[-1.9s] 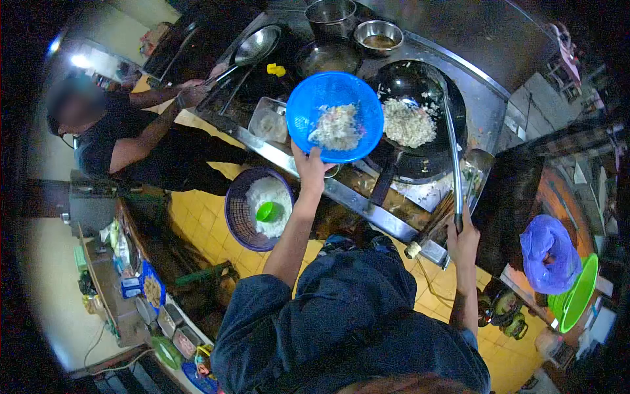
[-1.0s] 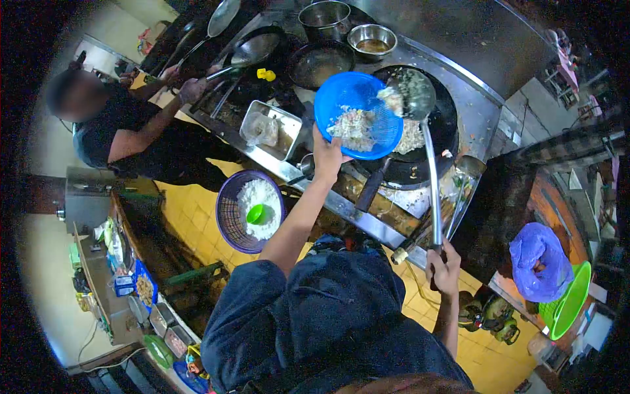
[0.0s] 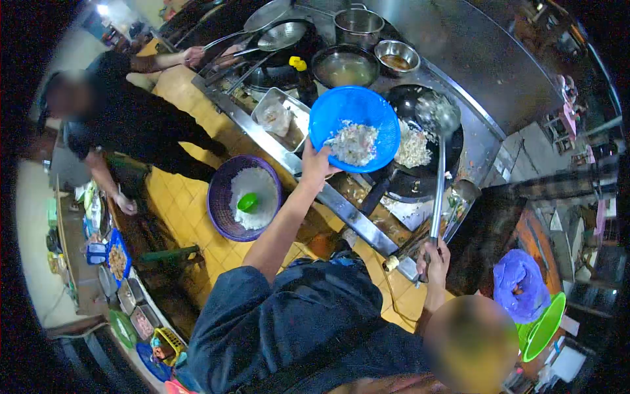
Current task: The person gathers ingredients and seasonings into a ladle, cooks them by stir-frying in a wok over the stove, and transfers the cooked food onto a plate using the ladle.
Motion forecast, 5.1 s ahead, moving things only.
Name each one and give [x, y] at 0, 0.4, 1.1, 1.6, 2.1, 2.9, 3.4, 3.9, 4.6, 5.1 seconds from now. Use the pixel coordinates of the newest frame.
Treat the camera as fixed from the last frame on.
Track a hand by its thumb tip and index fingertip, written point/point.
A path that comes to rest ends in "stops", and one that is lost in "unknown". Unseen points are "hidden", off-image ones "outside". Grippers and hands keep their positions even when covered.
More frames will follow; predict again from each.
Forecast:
blue plastic colander with chopped food: [354, 129] [224, 194] [143, 322] [106, 307] [106, 308] [97, 303] [93, 289] [104, 287] stops
long-handled steel ladle: [441, 172] [431, 190] hidden hidden hidden hidden hidden hidden [352, 208] [352, 208]
handful of pale noodles: hidden hidden hidden [97, 291] hidden hidden [103, 256] [133, 241] [305, 291] [191, 234]
left hand: [331, 146]/[319, 127] [224, 216]/[213, 202] [162, 333]/[158, 333] [117, 318]/[118, 323] [111, 316]/[114, 324] [101, 312]/[104, 320] [100, 297]/[101, 301] [112, 286]/[108, 285] [156, 261]/[156, 256] [119, 290]/[119, 288]
right hand: [427, 241]/[426, 237] [410, 224]/[412, 223] [149, 287]/[153, 284] [101, 278]/[96, 275] [118, 287]/[118, 288] [116, 284]/[117, 283] [100, 257]/[101, 258] [131, 236]/[132, 234] [302, 291]/[301, 278] [184, 230]/[180, 228]

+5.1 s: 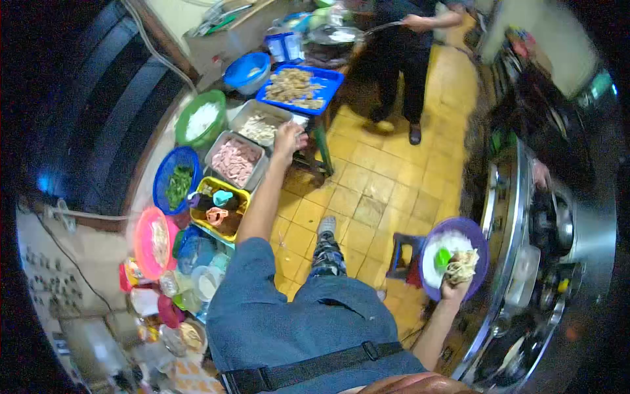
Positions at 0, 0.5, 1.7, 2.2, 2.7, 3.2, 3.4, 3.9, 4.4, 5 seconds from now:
long-handled steel ladle: [502, 374] [502, 374] [502, 374] [502, 374] [512, 384] [522, 381] [516, 385] [513, 390] outside outside
handful of pale noodles: [461, 266] [356, 121] [255, 61] hidden hidden hidden hidden hidden hidden hidden
left hand: [297, 123]/[297, 121] [241, 74]/[241, 80] unknown
right hand: [468, 261]/[465, 251] [358, 105]/[348, 104] unknown

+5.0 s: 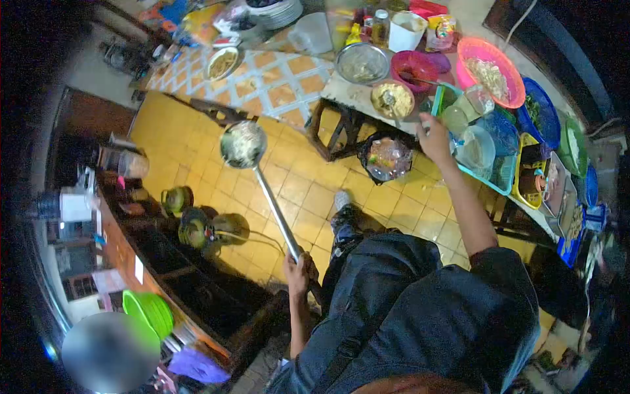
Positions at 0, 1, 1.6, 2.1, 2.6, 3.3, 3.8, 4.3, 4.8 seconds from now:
long-handled steel ladle: [273, 205] [377, 83] [384, 84] [388, 78] [390, 80] [381, 90] [376, 82] [380, 82] [380, 86]
metal chili paste spoon: hidden [423, 64] [429, 77] [413, 80] [418, 77] [400, 62] [414, 78] [408, 70] [420, 76]
left hand: [301, 251]/[300, 253] [378, 162]/[372, 163] [395, 158]/[387, 157] [398, 153]/[390, 154] [399, 154]/[393, 157] [384, 157]/[380, 156] [377, 152]/[374, 152] [382, 149]/[377, 151] [379, 156]/[377, 155]
right hand: [418, 122]/[421, 114] [431, 62]/[429, 59] [441, 68]/[439, 69] [431, 78]/[427, 80] [425, 85]/[425, 86] [421, 65]/[413, 60] [425, 78]/[425, 80] [430, 72]/[422, 71] [431, 76]/[432, 80]

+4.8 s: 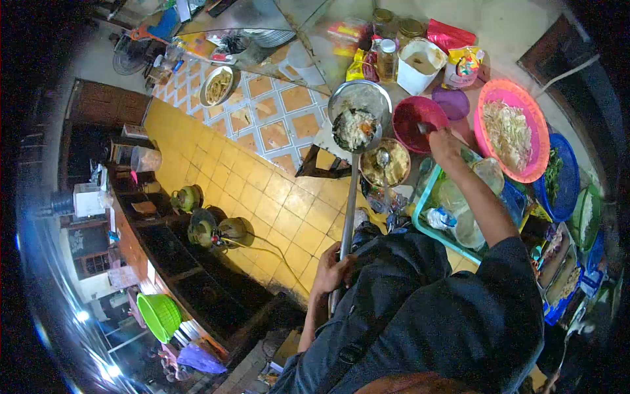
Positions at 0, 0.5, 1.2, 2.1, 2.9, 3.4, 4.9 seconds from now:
long-handled steel ladle: [351, 199] [354, 199] [352, 201] [355, 204] [408, 232] [420, 272] [422, 284]
metal chili paste spoon: [426, 131] [412, 136] [429, 131] hidden hidden [424, 133] [424, 133]
left hand: [349, 252]/[349, 247] [352, 248]/[350, 248] [351, 252]/[350, 247] [340, 255]/[340, 254] [393, 291]/[390, 287] [415, 325]/[414, 317] [412, 333]/[407, 324]
right hand: [438, 136]/[439, 139] [430, 143]/[424, 141] [441, 140]/[440, 141] [454, 157]/[454, 144] [509, 208]/[511, 206] [479, 233]/[478, 230] [486, 240]/[484, 236]

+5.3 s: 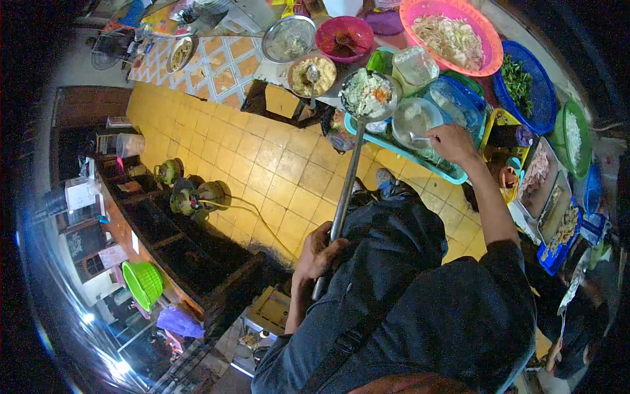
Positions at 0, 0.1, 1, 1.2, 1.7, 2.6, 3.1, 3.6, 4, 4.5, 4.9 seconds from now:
long-handled steel ladle: [349, 175] [350, 175] [351, 181] [368, 172] [416, 184] [405, 207] [450, 171] [473, 173] [476, 188] [484, 186] [530, 188]
sauce bottle with purple cap: [520, 136] [520, 136] [520, 136] [520, 136] [520, 136] [520, 136] [520, 136] [536, 128] [527, 123] [522, 138] [521, 143]
left hand: [343, 239]/[340, 234] [342, 239]/[338, 233] [336, 242]/[339, 230] [337, 241]/[341, 229] [365, 233]/[370, 219] [367, 241]/[372, 230] [420, 228]/[422, 215] [454, 231]/[449, 219] [452, 242]/[450, 225] [456, 237]/[452, 236] [511, 242]/[507, 238]
right hand: [434, 138]/[431, 138] [435, 138]/[431, 137] [438, 140]/[439, 133] [494, 170]/[509, 169] [497, 163]/[528, 169] [504, 193]/[505, 162] [527, 182]/[531, 181] [528, 136]/[539, 115] [531, 118]/[527, 106] [515, 149]/[527, 129] [557, 207]/[560, 202]

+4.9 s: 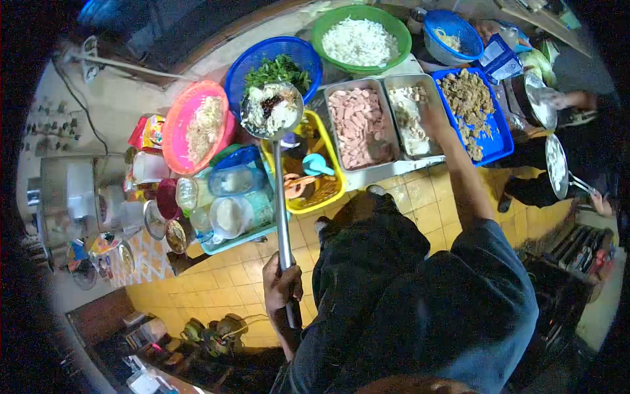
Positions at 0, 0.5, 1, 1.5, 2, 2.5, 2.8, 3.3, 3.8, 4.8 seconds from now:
long-handled steel ladle: [280, 197] [357, 182] [374, 182] [379, 184] [369, 185] [368, 194] [353, 226] [301, 341] outside outside
handful of chopped meat pieces: hidden [406, 117] [405, 126] [393, 108] [371, 112] [365, 119] [342, 144] [238, 317] outside hidden
left hand: [296, 264]/[292, 263] [375, 252]/[368, 252] [381, 249]/[374, 242] [380, 245]/[377, 235] [381, 244]/[376, 238] [382, 252]/[376, 243] [363, 287]/[359, 273] [335, 366]/[331, 357] outside outside
right hand: [414, 113]/[416, 103] [409, 124]/[407, 110] [401, 124]/[396, 119] [411, 99]/[402, 92] [413, 104]/[410, 100] [405, 118]/[403, 115] [397, 119]/[393, 115] [216, 281]/[207, 273] outside outside

